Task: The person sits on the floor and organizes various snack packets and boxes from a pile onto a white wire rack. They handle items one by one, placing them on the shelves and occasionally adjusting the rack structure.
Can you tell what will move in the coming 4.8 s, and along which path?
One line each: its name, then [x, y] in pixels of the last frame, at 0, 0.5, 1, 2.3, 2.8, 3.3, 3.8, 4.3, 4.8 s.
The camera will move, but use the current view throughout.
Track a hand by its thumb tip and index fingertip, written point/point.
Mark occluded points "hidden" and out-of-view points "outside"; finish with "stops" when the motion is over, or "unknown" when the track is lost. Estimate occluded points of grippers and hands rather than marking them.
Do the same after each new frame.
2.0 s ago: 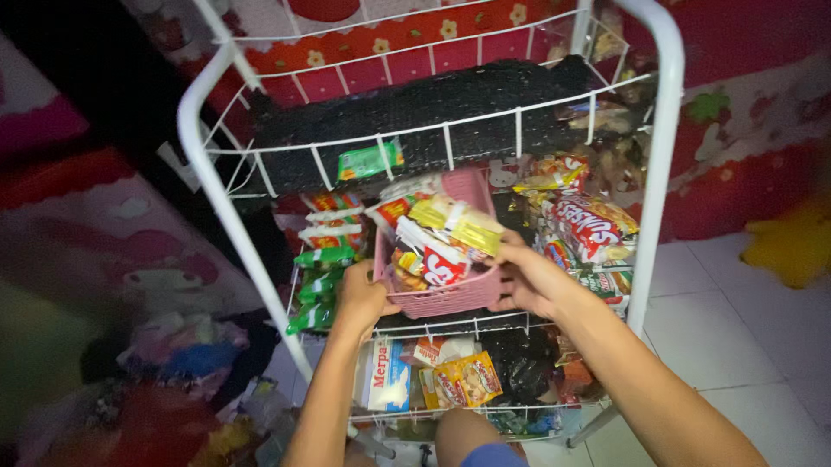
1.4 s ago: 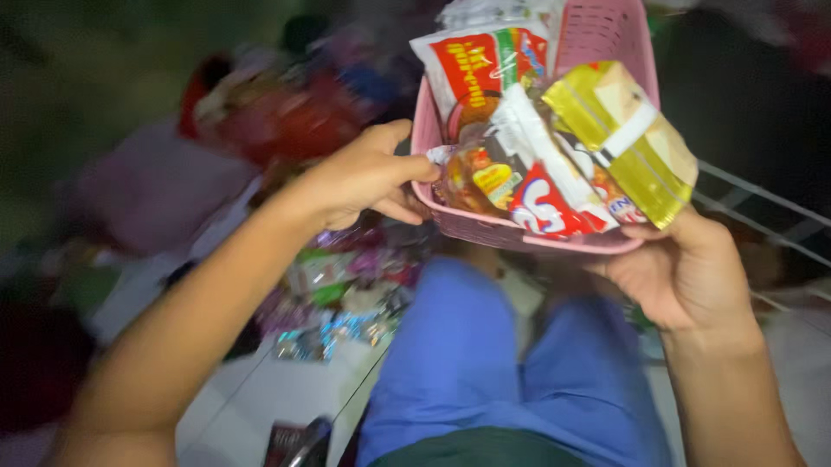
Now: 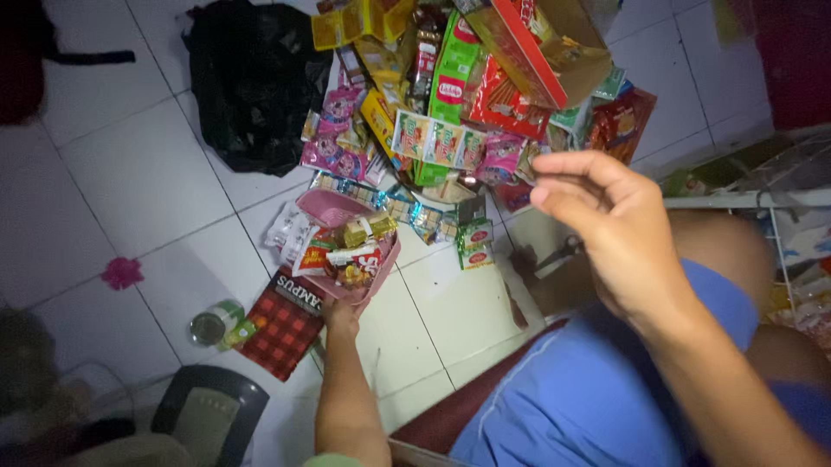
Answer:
pink plastic basket of snacks: [345, 246] [372, 223] stops
green tray of green and red packets: outside outside outside outside hidden hidden [437, 200] [386, 197] [515, 245]
left hand: [356, 293]/[339, 276] [306, 176]/[280, 168] outside outside outside outside [379, 231]/[333, 184] [378, 235]/[350, 206] [393, 138]/[373, 119]
right hand: [540, 199]/[538, 168] [559, 240]/[550, 207] outside outside outside outside [632, 202]/[594, 168] [686, 171]/[652, 153] outside

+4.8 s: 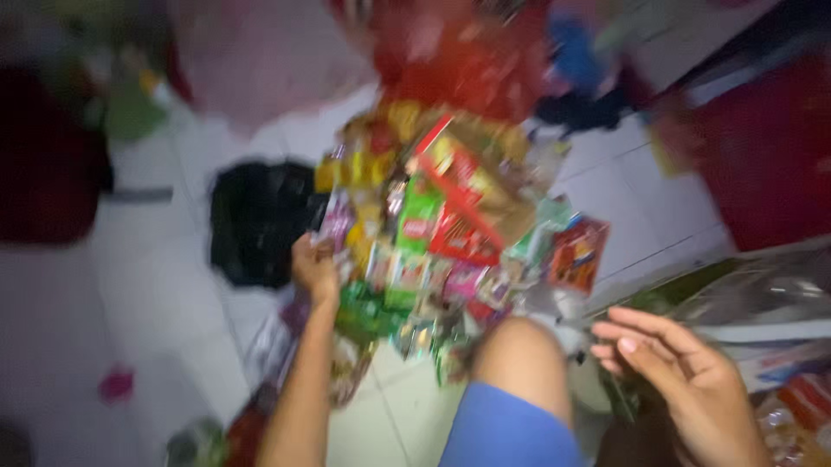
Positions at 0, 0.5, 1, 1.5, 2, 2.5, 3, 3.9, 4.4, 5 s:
stack of red and white noodle packs: outside outside outside outside outside outside outside [350, 358] [329, 336] hidden
left hand: [323, 241]/[309, 227] outside outside outside outside outside outside [324, 369]/[322, 357] [324, 342]/[324, 341] [507, 215]/[503, 192]
right hand: [626, 339]/[611, 314] outside outside outside outside outside unknown

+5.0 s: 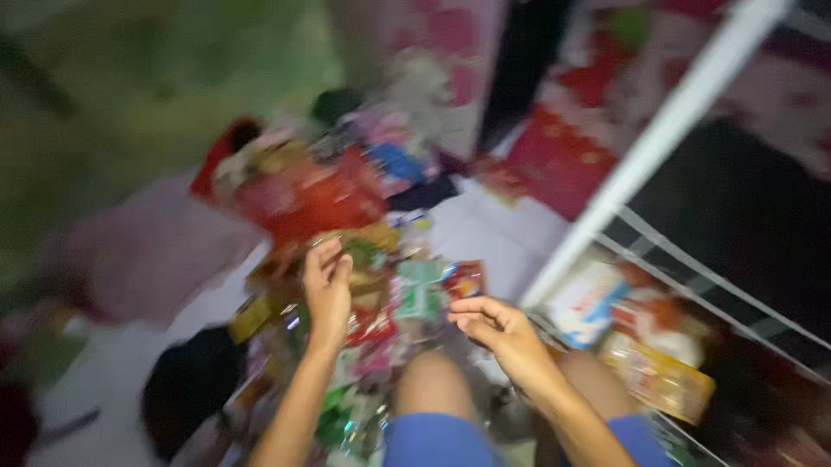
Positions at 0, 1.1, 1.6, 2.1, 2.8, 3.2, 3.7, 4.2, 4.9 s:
yellow noodle pack: hidden outside outside outside [361, 334] outside outside hidden hidden
brown and orange noodle pack: outside outside outside outside [468, 347] outside outside hidden hidden
white and blue Merpati box: [726, 393] [726, 393] [726, 393] [726, 393] [726, 393] [726, 393] [726, 393] [726, 393] [671, 364]
left hand: [345, 260]/[336, 246] outside outside outside [339, 311]/[361, 292] outside outside [290, 409]/[250, 407] [606, 370]/[592, 335]
right hand: [462, 321]/[450, 309] outside outside outside [418, 310]/[431, 278] outside/[314, 458] outside [369, 368]/[363, 357] [674, 388]/[669, 379]

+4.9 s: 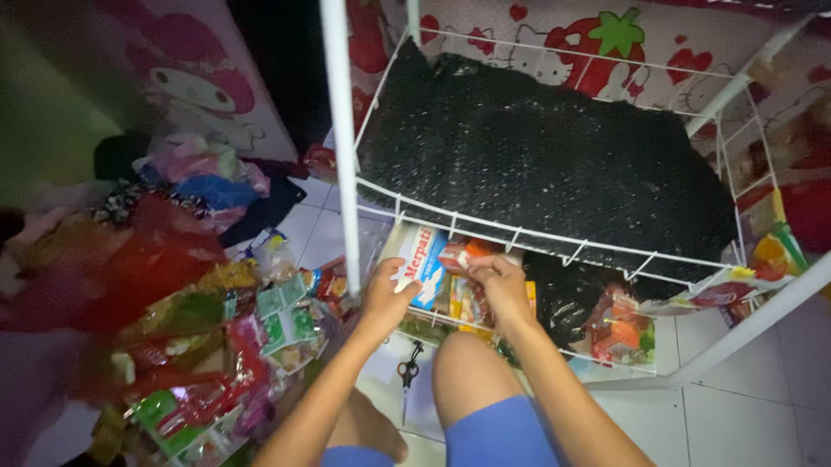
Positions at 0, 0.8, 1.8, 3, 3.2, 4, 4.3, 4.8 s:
white and blue Merpati box: [418, 263] [429, 263] [400, 330] [305, 405] [297, 401] [303, 407] [303, 406] [310, 405]
left hand: [418, 284]/[400, 258] [417, 273]/[392, 267] [384, 335]/[392, 305] [265, 402]/[282, 361] [258, 419]/[269, 359] [270, 412]/[276, 378] [264, 400]/[273, 370] [269, 397]/[277, 367]
right hand: [475, 270]/[469, 265] [456, 279]/[452, 274] [424, 285]/[428, 258] [363, 325]/[349, 305] [362, 324]/[348, 300] [356, 337]/[342, 324] [354, 335]/[342, 320] [353, 325]/[347, 309]

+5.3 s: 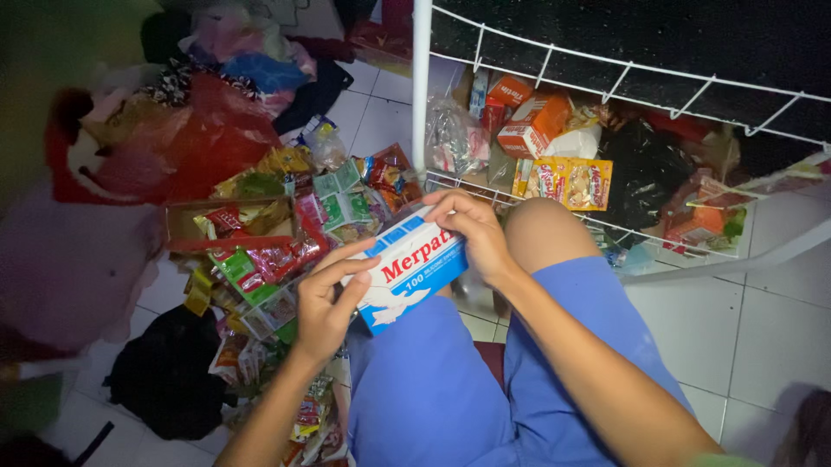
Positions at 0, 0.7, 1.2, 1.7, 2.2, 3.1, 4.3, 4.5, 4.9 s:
white and blue Merpati box: [405, 270] [265, 327] [300, 386] [335, 334] hidden hidden hidden hidden hidden
orange light bulb box: [534, 126] [534, 126] [534, 126] [534, 126] [534, 126] [502, 131] [497, 126] [495, 137] [401, 228]
orange light bulb box: [509, 92] [509, 92] hidden hidden hidden hidden [556, 97] [544, 112] [363, 137]
left hand: [366, 274]/[377, 262] [262, 340]/[258, 320] [306, 396]/[307, 391] [355, 367]/[337, 357] [319, 211]/[317, 198] [487, 116]/[492, 121] [501, 114]/[488, 109] [498, 123]/[481, 116] [317, 133]/[388, 124]
right hand: [443, 221]/[434, 225] [309, 256]/[302, 240] [315, 265]/[306, 258] [301, 262]/[296, 256] [422, 152]/[416, 144] [521, 121]/[518, 134] [546, 141]/[595, 99] [525, 167]/[583, 109] [399, 172]/[398, 125]

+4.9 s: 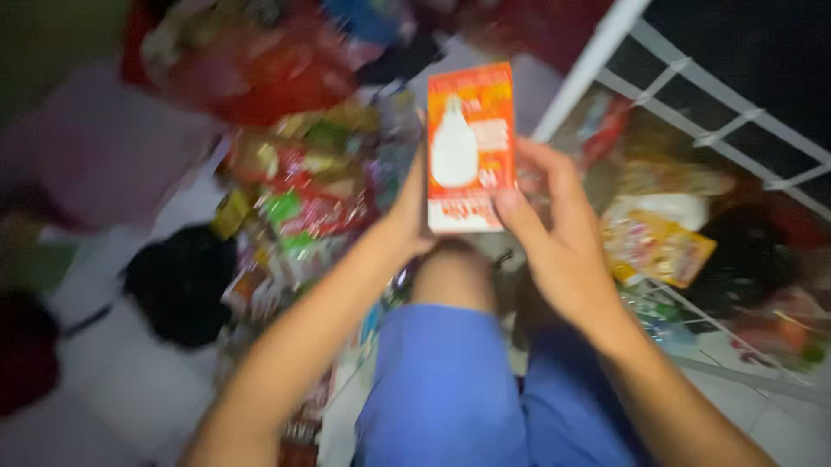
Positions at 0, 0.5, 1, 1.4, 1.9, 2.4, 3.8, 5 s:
orange light bulb box: [451, 244] [315, 292] [275, 275] hidden hidden hidden hidden hidden
orange light bulb box: [470, 148] [283, 298] [299, 279] hidden hidden hidden hidden hidden
bunch of toothpaste boxes: hidden hidden hidden hidden [598, 141] hidden [628, 235] [454, 173]
left hand: [425, 124]/[496, 144] [250, 279]/[289, 262] [281, 284]/[269, 288] [299, 224]/[274, 206] [499, 116]/[465, 87] [541, 124]/[518, 101] [452, 115]/[439, 107] [408, 109]/[410, 111]
right hand: [501, 204]/[516, 155] [307, 250]/[324, 223] [336, 223]/[344, 212] [423, 182]/[429, 171] [578, 173]/[580, 165] [555, 169]/[562, 156] [676, 252]/[647, 220] [424, 200]/[432, 197]

